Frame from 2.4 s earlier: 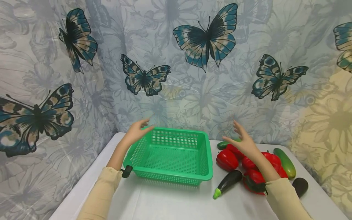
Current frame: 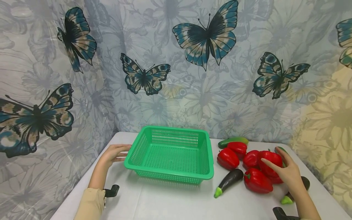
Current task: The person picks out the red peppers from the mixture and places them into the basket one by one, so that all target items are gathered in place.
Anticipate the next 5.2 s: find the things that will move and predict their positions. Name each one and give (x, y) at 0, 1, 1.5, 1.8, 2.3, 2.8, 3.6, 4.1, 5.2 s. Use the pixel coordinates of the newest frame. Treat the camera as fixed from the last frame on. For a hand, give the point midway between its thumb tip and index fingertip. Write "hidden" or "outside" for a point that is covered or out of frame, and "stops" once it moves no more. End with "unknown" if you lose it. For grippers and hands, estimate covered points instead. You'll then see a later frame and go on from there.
blocky red bell pepper: (270, 162) (269, 161) (269, 161) (269, 161) (268, 156) (263, 153) (251, 148) (239, 142) (218, 134)
right hand: (278, 152) (279, 158) (280, 160) (280, 160) (280, 157) (275, 153) (262, 148) (250, 142) (226, 135)

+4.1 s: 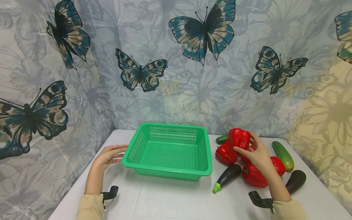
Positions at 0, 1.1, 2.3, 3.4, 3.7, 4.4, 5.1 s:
blocky red bell pepper: (239, 139) (216, 132) (198, 126) (193, 132) (193, 134) (191, 139) (190, 143)
right hand: (248, 138) (224, 131) (205, 125) (199, 130) (198, 133) (196, 138) (195, 141)

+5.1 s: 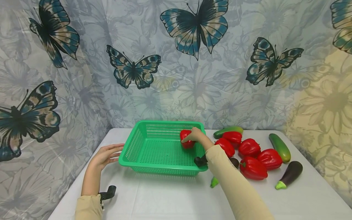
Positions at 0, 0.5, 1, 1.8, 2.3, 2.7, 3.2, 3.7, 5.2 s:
right hand: (192, 137) (191, 139) (191, 141) (192, 139) (191, 136) (190, 134) (190, 131) (193, 128) (225, 128)

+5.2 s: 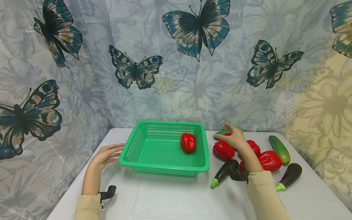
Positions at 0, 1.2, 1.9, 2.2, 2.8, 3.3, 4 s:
right hand: (226, 129) (252, 138) (272, 145) (275, 150) (277, 155) stops

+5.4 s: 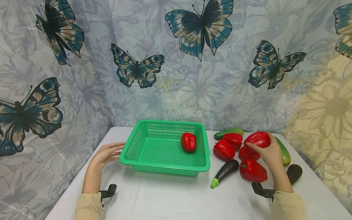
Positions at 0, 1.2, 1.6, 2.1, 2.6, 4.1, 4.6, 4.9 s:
tapered red bell pepper: (257, 141) (226, 131) (216, 129) (206, 127) (195, 126) (181, 125) (178, 127) (178, 129)
right hand: (266, 138) (233, 129) (223, 126) (211, 125) (200, 123) (184, 123) (180, 125) (180, 127)

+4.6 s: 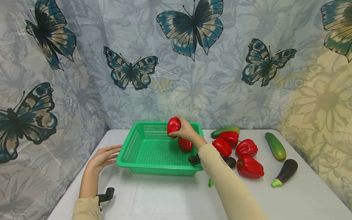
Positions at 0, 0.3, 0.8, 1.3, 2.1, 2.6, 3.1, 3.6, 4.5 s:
tapered red bell pepper: (174, 127) (174, 129) (171, 132) (171, 134) (170, 139) (170, 141) (170, 142) (170, 143) (172, 144)
right hand: (176, 125) (176, 127) (173, 130) (173, 133) (171, 138) (172, 140) (172, 141) (172, 141) (172, 131)

